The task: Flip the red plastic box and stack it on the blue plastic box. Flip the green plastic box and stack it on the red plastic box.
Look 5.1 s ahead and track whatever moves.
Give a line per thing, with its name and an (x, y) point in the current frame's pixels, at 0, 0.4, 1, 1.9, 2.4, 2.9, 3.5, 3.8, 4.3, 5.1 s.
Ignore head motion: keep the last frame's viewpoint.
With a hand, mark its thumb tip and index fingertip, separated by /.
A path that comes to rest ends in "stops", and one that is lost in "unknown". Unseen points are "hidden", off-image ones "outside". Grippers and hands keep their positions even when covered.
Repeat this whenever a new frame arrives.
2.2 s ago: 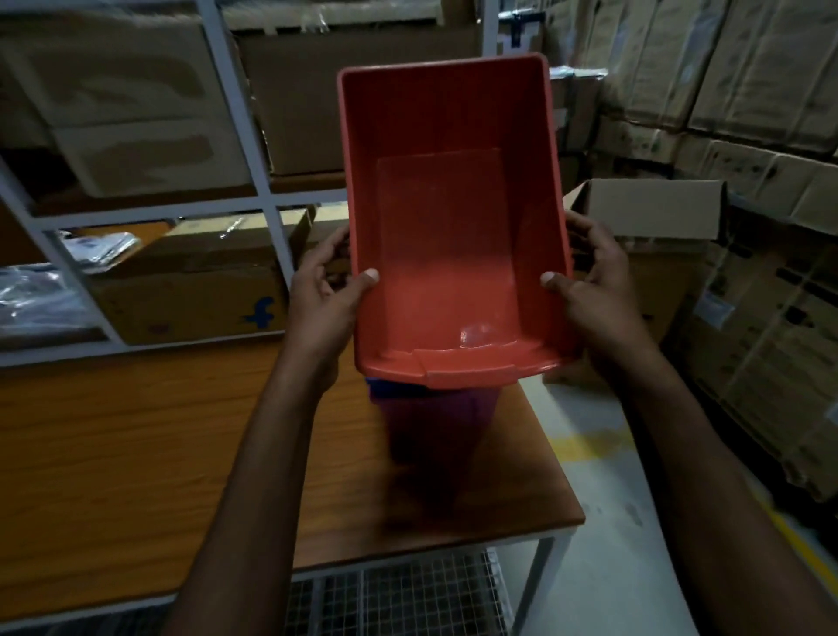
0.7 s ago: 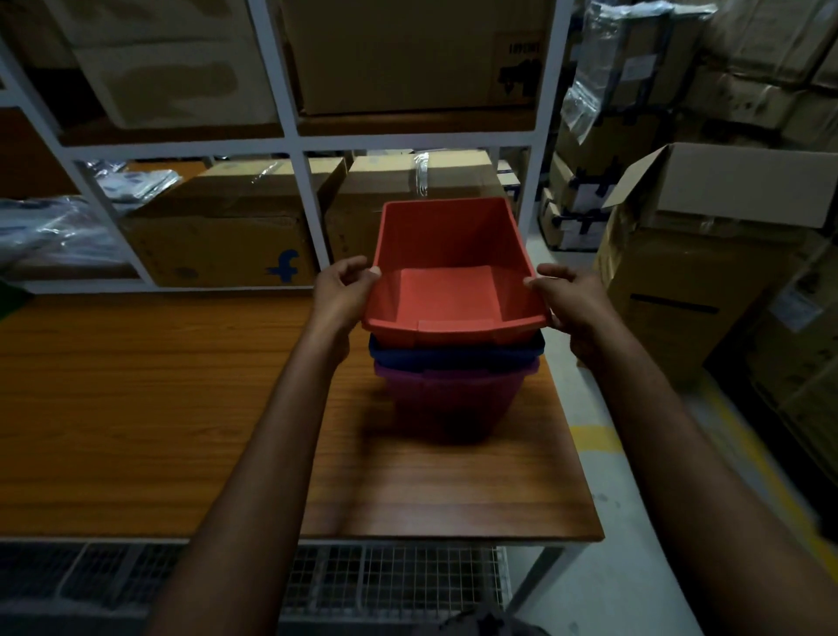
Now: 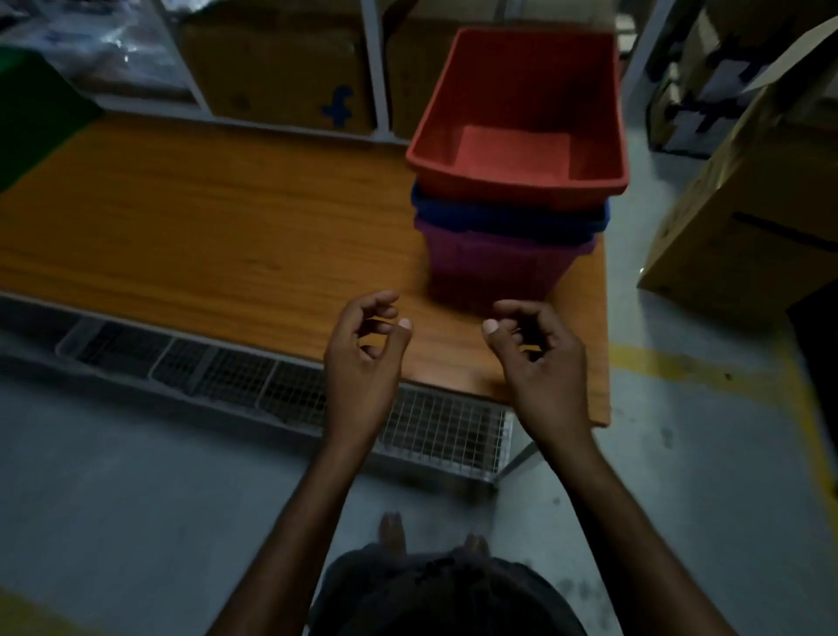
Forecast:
green plastic box: (33, 111) (33, 111) (33, 111) (33, 111) (33, 111) (33, 111) outside outside outside outside
left hand: (403, 323)/(396, 295) (309, 455)/(301, 419) outside outside outside outside outside outside outside outside
right hand: (490, 324)/(496, 309) (343, 432)/(346, 422) outside/(23, 514) outside outside outside outside outside outside outside

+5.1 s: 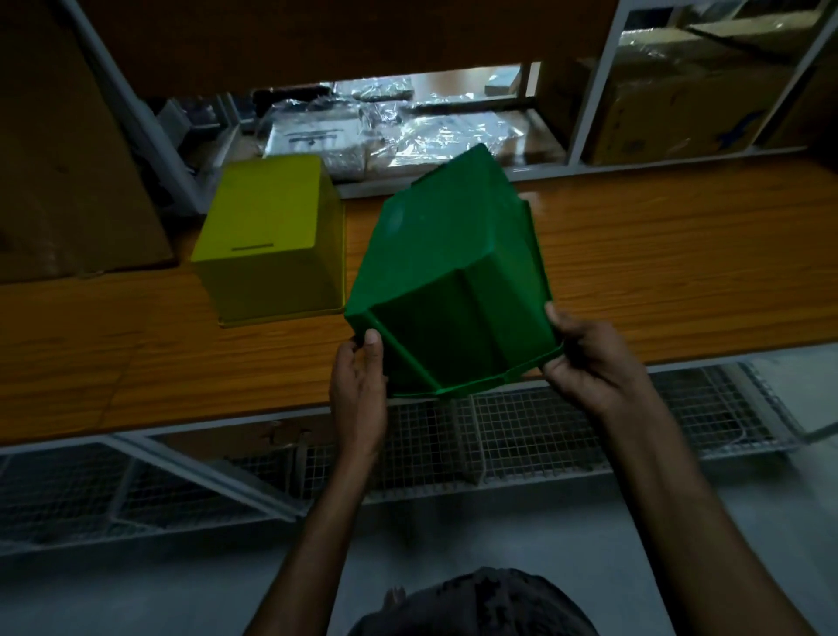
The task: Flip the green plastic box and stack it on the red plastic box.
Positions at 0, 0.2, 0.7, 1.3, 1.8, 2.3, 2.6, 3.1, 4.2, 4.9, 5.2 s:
green plastic box: (452, 275) (481, 228) (464, 247) (462, 266) (440, 274) (441, 267) (486, 313) (637, 439) outside outside outside
left hand: (370, 334)/(373, 341) (362, 316)/(346, 301) (424, 239)/(409, 254) (399, 275)/(389, 269) (349, 298)/(345, 283) (348, 288)/(344, 273) (388, 266)/(391, 255) (552, 343)/(562, 329) outside outside outside
right hand: (539, 311)/(516, 299) (534, 288)/(533, 263) (462, 363)/(463, 313) (525, 319)/(541, 273) (534, 301)/(543, 242) (527, 307)/(534, 239) (589, 317)/(616, 261) (771, 517)/(780, 449) outside outside outside

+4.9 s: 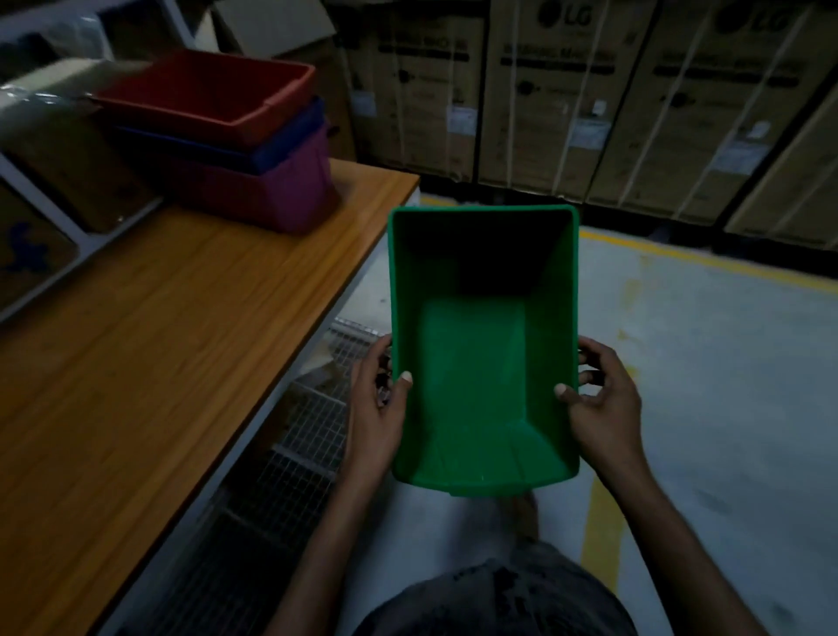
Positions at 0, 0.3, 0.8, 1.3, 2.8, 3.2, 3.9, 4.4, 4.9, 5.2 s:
green plastic box: (484, 348) (481, 235) (366, 34) outside outside outside outside outside (215, 75) (218, 83)
left hand: (404, 373)/(390, 336) (414, 255)/(391, 221) (335, 91)/(288, 28) outside outside outside outside outside (141, 38)/(140, 44) (155, 59)/(140, 67)
right hand: (560, 392)/(571, 343) (558, 250)/(563, 202) (456, 69)/(457, 5) outside outside outside outside outside (241, 19)/(234, 30) (248, 29)/(246, 41)

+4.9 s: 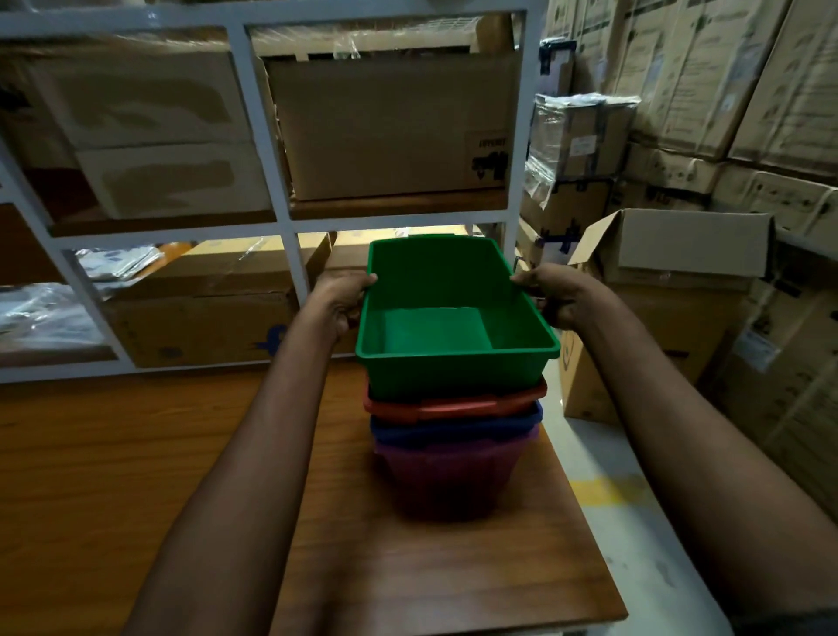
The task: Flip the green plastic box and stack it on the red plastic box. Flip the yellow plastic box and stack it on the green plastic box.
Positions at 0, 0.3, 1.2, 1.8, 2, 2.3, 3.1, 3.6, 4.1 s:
green plastic box: (452, 315) (450, 322) (445, 298) stops
left hand: (373, 282)/(377, 282) (373, 300)/(370, 294) (393, 548)/(379, 526) outside outside outside outside outside outside
right hand: (511, 286)/(505, 287) (511, 297)/(505, 303) (496, 541)/(491, 549) outside outside outside outside outside outside

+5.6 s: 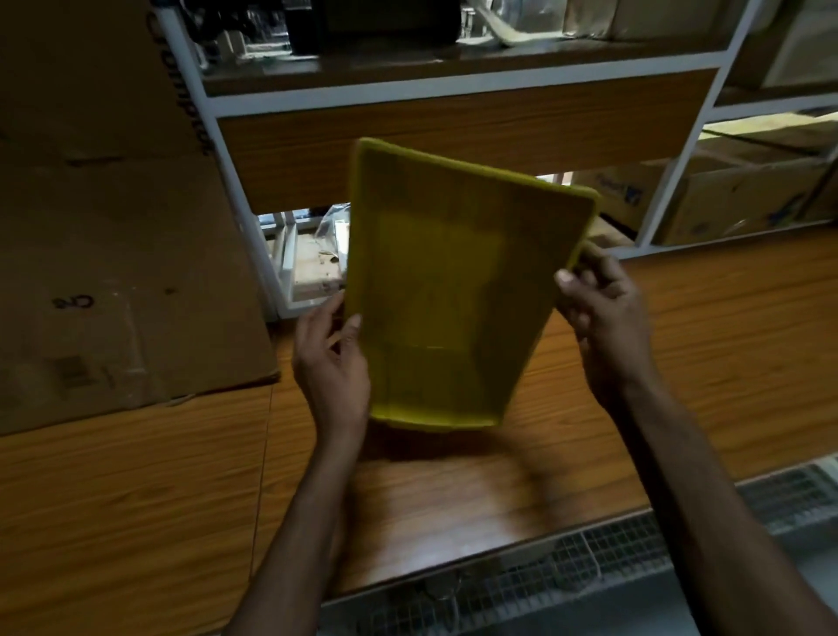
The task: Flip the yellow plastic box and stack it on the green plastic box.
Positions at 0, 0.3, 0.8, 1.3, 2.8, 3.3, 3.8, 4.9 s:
yellow plastic box: (456, 288) (403, 312) (461, 362) (521, 391) outside outside outside outside
left hand: (350, 323)/(339, 301) (346, 366)/(335, 346) (382, 323)/(388, 321) (443, 374)/(444, 331) outside outside outside outside
right hand: (548, 287)/(555, 243) (457, 396)/(451, 328) (540, 318)/(535, 322) (617, 421)/(613, 359) outside outside outside outside

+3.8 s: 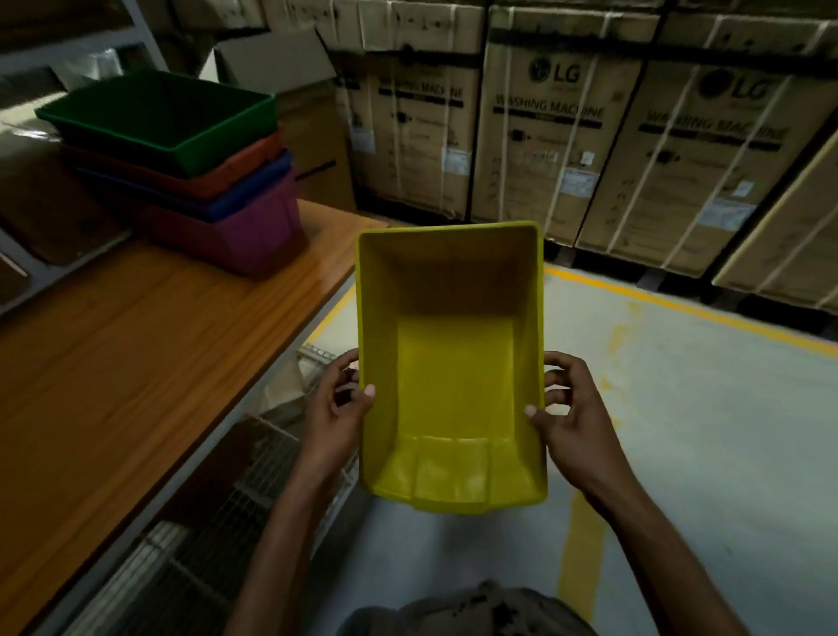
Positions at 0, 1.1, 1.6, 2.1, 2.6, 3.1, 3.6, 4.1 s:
yellow plastic box: (452, 367) (319, 6) outside outside outside outside outside outside
left hand: (374, 383)/(364, 348) (272, 88)/(230, 47) outside outside (111, 13)/(66, 12) outside outside outside
right hand: (528, 405)/(536, 358) (407, 67)/(411, 19) outside outside outside outside outside outside

